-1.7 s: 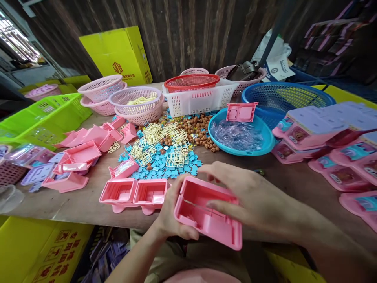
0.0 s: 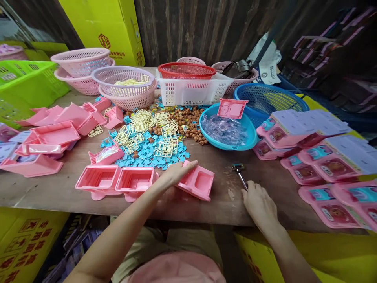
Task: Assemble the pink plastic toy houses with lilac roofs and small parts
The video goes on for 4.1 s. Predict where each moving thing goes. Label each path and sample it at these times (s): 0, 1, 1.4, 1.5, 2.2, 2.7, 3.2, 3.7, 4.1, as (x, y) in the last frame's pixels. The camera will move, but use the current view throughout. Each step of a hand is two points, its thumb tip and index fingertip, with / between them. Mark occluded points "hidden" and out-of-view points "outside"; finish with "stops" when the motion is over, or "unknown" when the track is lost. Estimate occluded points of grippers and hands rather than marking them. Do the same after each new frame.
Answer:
pink toy house body: (196, 181) (198, 181) (193, 181) (194, 184) (183, 185) (181, 185) (181, 184) (181, 184) (186, 187)
small black-handled hammer: (243, 181) (242, 182) (238, 182) (244, 193) stops
left hand: (196, 162)/(187, 174) (193, 177)/(190, 160) (189, 177)/(188, 161) (186, 180)/(185, 163) (188, 207)/(188, 206) (187, 205)/(186, 205) (185, 204)/(184, 206) (184, 203)/(186, 205) (185, 208)/(174, 172)
right hand: (245, 186)/(245, 186) (243, 189)/(233, 178) (236, 186)/(234, 178) (224, 184)/(220, 173) (195, 200)/(187, 200) (192, 202)/(187, 206) (192, 205)/(187, 208) (191, 204)/(187, 209) (202, 199)/(197, 207)

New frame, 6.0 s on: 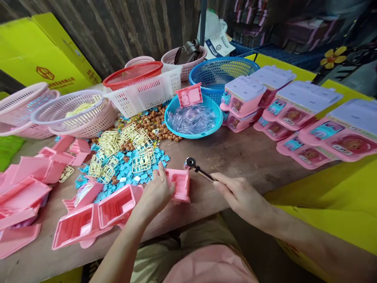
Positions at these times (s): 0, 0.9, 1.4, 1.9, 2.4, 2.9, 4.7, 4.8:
pink toy house body: (177, 185) (176, 184) (162, 196) (166, 187) (166, 188) (167, 189) (167, 207) (170, 204)
small black-handled hammer: (209, 178) (214, 201) (208, 185) (188, 185) (184, 184) (195, 162) (170, 195) (170, 195)
left hand: (171, 180)/(162, 164) (171, 180)/(162, 165) (172, 188)/(176, 161) (175, 199)/(156, 166) (174, 200)/(157, 167) (174, 201)/(155, 168) (178, 211)/(161, 179) (180, 214)/(154, 179)
right hand: (216, 183)/(206, 184) (219, 203)/(204, 196) (216, 187)/(207, 186) (201, 188)/(192, 184) (196, 185)/(188, 184) (202, 166)/(196, 163) unknown

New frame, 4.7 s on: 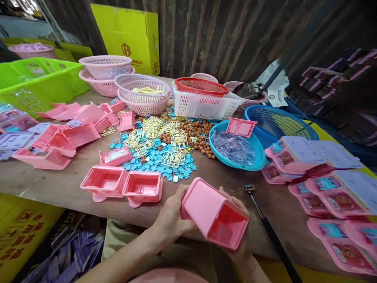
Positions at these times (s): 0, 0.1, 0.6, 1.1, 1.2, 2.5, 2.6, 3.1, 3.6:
pink toy house body: (214, 213) (213, 212) (188, 203) (168, 190) stops
pink house half shell with tabs: (241, 127) (241, 127) (241, 127) (241, 127) (241, 127) (175, 155) (181, 152) (194, 164) (192, 177)
pink house half shell: (126, 120) (126, 120) (126, 120) (126, 120) (126, 120) (126, 120) (126, 120) (126, 118) (169, 167)
left hand: (206, 222)/(198, 185) (204, 225)/(195, 181) (154, 187)/(148, 166) (127, 182)/(124, 163) (127, 177)/(117, 156) (161, 139)/(165, 124) (155, 126)/(159, 122) (124, 124)/(126, 122) (158, 178)/(164, 179)

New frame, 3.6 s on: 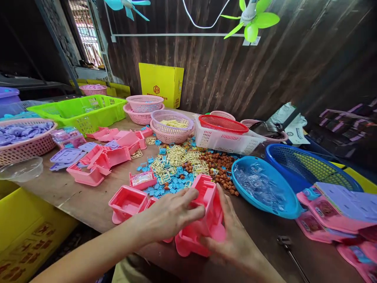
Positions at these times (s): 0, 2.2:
pink house half shell with tabs: (214, 214) (218, 233)
pink house half shell: (200, 200) (187, 234)
left hand: (195, 211)/(198, 213) (189, 249)/(180, 188)

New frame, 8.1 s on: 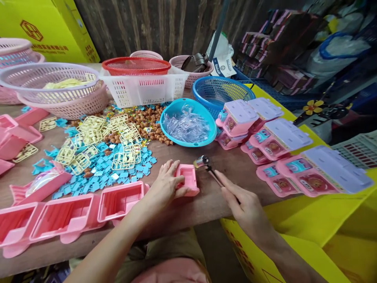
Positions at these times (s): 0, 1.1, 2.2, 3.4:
small black-handled hammer: (219, 182) (230, 183) (207, 183) (226, 195)
pink house half shell with tabs: (186, 188) (186, 193) (182, 181) (175, 175)
pink house half shell: (186, 176) (189, 184) (177, 174) (170, 165)
left hand: (190, 188)/(182, 186) (181, 187)/(194, 188) (181, 199)/(176, 160) (161, 172)/(173, 175)
right hand: (223, 188)/(214, 170) (232, 193)/(226, 175) (213, 190)/(203, 174) (178, 199)/(203, 161)

